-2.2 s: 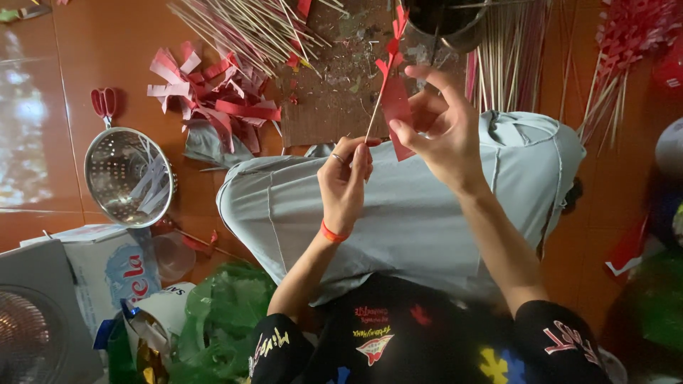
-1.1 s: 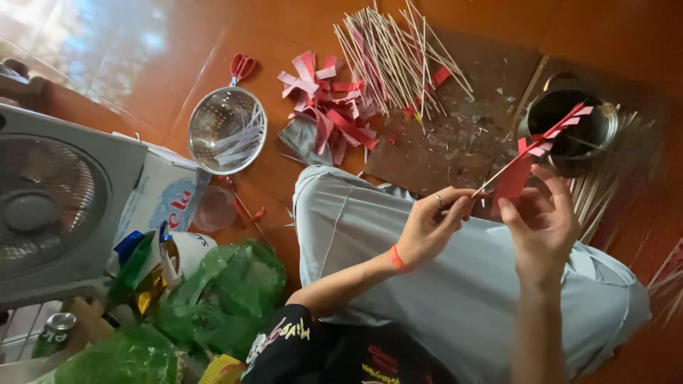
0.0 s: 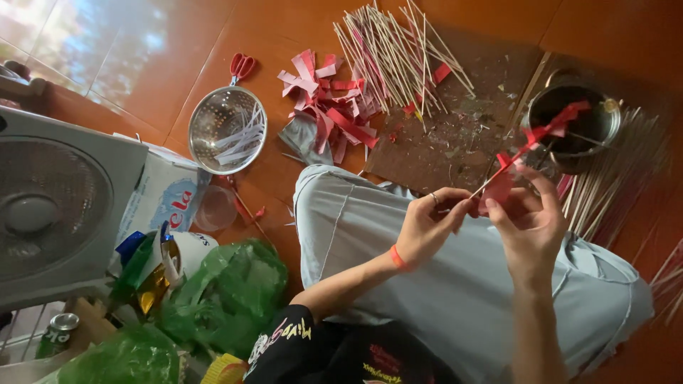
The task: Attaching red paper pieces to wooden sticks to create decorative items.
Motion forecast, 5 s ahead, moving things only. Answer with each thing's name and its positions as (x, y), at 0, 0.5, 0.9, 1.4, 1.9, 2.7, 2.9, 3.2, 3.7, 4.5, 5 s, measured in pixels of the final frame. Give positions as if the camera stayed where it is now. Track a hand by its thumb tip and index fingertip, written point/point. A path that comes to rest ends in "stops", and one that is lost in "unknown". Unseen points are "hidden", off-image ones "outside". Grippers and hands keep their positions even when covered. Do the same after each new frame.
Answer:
wooden stick wrapped in red paper fringe: (506, 166) (503, 179) (503, 178) (500, 176) (501, 184) (509, 197) (506, 196) (503, 195) (491, 191) (466, 183) (465, 181)
left hand: (467, 203)/(473, 198) (469, 205)/(475, 201) (465, 206)/(472, 202) (466, 213)/(471, 206) (468, 218)/(471, 206) (466, 226)/(478, 217) (469, 224)/(480, 207) (466, 223)/(479, 201) (454, 221)/(466, 205) (445, 212)/(459, 198) (447, 206)/(458, 192)
right hand: (489, 203)/(519, 166) (488, 204)/(518, 170) (486, 205)/(517, 178) (479, 213)/(513, 178) (476, 216)/(511, 182) (487, 217)/(535, 180) (485, 216)/(532, 183) (485, 216)/(534, 180) (484, 220)/(524, 182) (463, 228)/(473, 201) (459, 226)/(467, 196)

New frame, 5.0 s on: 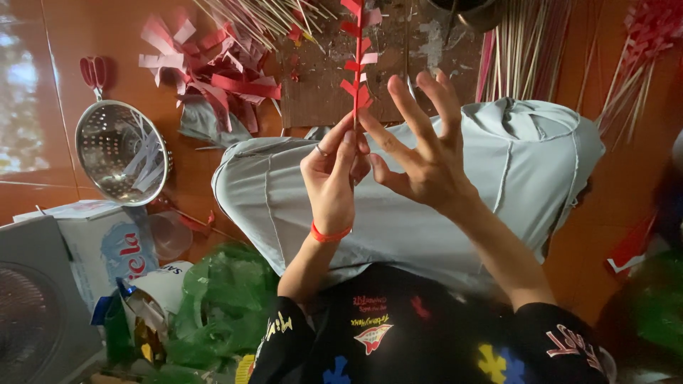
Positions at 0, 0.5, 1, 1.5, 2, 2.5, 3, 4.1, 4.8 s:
wooden stick wrapped in red paper fringe: (356, 96) (337, 42) (303, 25) (282, 45) (287, 36) (283, 45) (280, 65) hidden hidden
left hand: (350, 135)/(357, 111) (332, 82)/(331, 57) (313, 82)/(315, 60) (298, 92)/(298, 74) (306, 87)/(308, 62) (299, 92)/(303, 64) (292, 97)/(306, 70) (325, 97)/(336, 78) (374, 110)/(385, 105)
right hand: (374, 151)/(362, 117) (374, 152)/(373, 119) (358, 163)/(358, 161) (370, 156)/(358, 153) (368, 156)/(358, 155) (362, 166)/(356, 152) (361, 165)/(356, 153) (541, 90)/(518, 94) (575, 95)/(595, 81)

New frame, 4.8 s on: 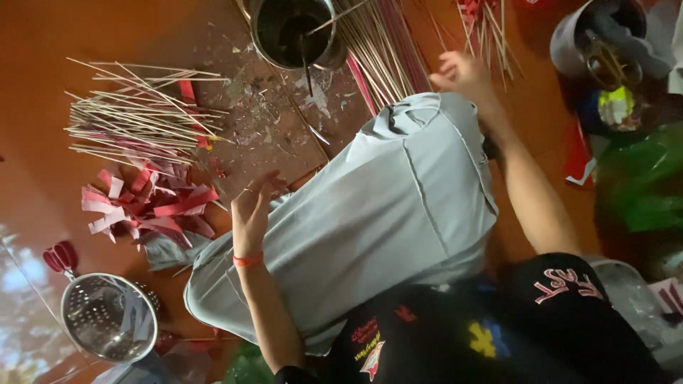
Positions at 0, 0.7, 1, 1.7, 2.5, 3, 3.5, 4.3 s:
bare wooden stick: hidden hidden hidden hidden hidden outside (371, 7) (286, 52)
left hand: (267, 185)/(277, 174) (265, 193)/(275, 185) (268, 195)/(276, 187) (285, 206)/(286, 203) (278, 196)/(277, 196) (285, 195)/(282, 193) (282, 197)/(281, 196) (275, 205)/(269, 186)
right hand: (435, 76)/(445, 56) (435, 67)/(440, 45) (439, 27)/(445, 10) (399, 92)/(401, 52) (411, 67)/(402, 30) (448, 1)/outside (445, 6)/(429, 6) (294, 54)/(290, 56)

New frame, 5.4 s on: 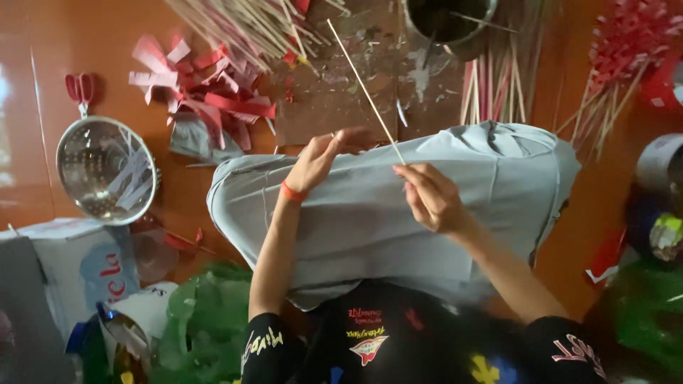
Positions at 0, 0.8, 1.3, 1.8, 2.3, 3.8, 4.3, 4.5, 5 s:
bare wooden stick: (374, 107) (337, 142) (393, 119) (382, 142) (380, 145) (420, 115) (423, 109) (434, 110) (411, 134)
fringed red paper strip: hidden hidden hidden hidden hidden (387, 113) (398, 109) (387, 102) (431, 37)
left hand: (342, 133)/(365, 130) (337, 140)/(356, 152) (309, 142)/(310, 139) (264, 111)/(264, 115) (256, 118)/(258, 113) (372, 126)/(378, 110) (373, 116)/(376, 106) (367, 105)/(372, 96) (371, 57)/(380, 44)
right hand: (409, 180)/(398, 169) (346, 123)/(335, 103) (390, 90)/(369, 106) (371, 116)/(358, 134) (371, 118)/(356, 135) (385, 123)/(385, 95) (390, 117)/(393, 89) (407, 109)/(403, 79) (408, 131)/(387, 119)

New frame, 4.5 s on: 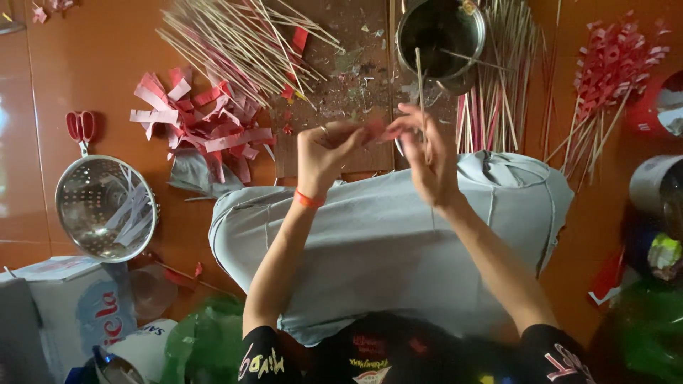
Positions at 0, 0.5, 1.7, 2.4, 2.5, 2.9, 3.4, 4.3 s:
bare wooden stick: (426, 139) (405, 161) (400, 164) (399, 170) (398, 170) (396, 171) (390, 173) (389, 150)
fringed red paper strip: (382, 131) (419, 76) (396, 97) (400, 115) (390, 116) (401, 122) (409, 120) (404, 94)
left hand: (364, 133)/(369, 125) (365, 94)/(373, 82) (350, 103)/(367, 101) (345, 114)/(367, 114) (352, 117)/(367, 113) (356, 120)/(366, 114) (350, 109)/(354, 103) (352, 99)/(364, 95)
right hand: (401, 138)/(396, 111) (402, 158)/(383, 147) (395, 159)/(376, 150) (393, 166)/(369, 160) (393, 167)/(367, 166) (391, 168)/(365, 171) (380, 176)/(375, 176) (381, 159)/(378, 154)

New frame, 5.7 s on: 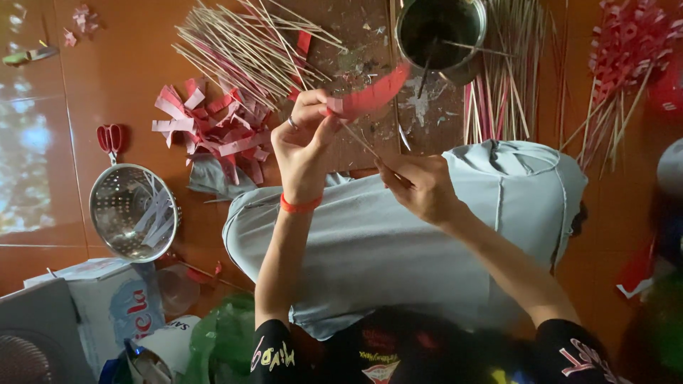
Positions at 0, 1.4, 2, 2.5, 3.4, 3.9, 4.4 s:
bare wooden stick: (384, 164) (487, 127) (480, 81) (476, 57) (530, 131) (384, 196) (383, 194)
fringed red paper strip: (371, 94) (355, 128) (345, 127) (344, 132) (355, 132) (347, 111) (337, 117)
left hand: (335, 118)/(338, 112) (306, 120)/(319, 121) (322, 126)/(333, 125) (329, 129)/(339, 128) (317, 123)/(331, 121) (302, 125)/(314, 113) (306, 129)/(322, 122)
right hand: (380, 166)/(378, 159) (494, 71)/(454, 66) (466, 42)/(474, 59) (456, 61)/(460, 65) (479, 54)/(469, 50) (365, 176)/(352, 168) (363, 172)/(352, 164)

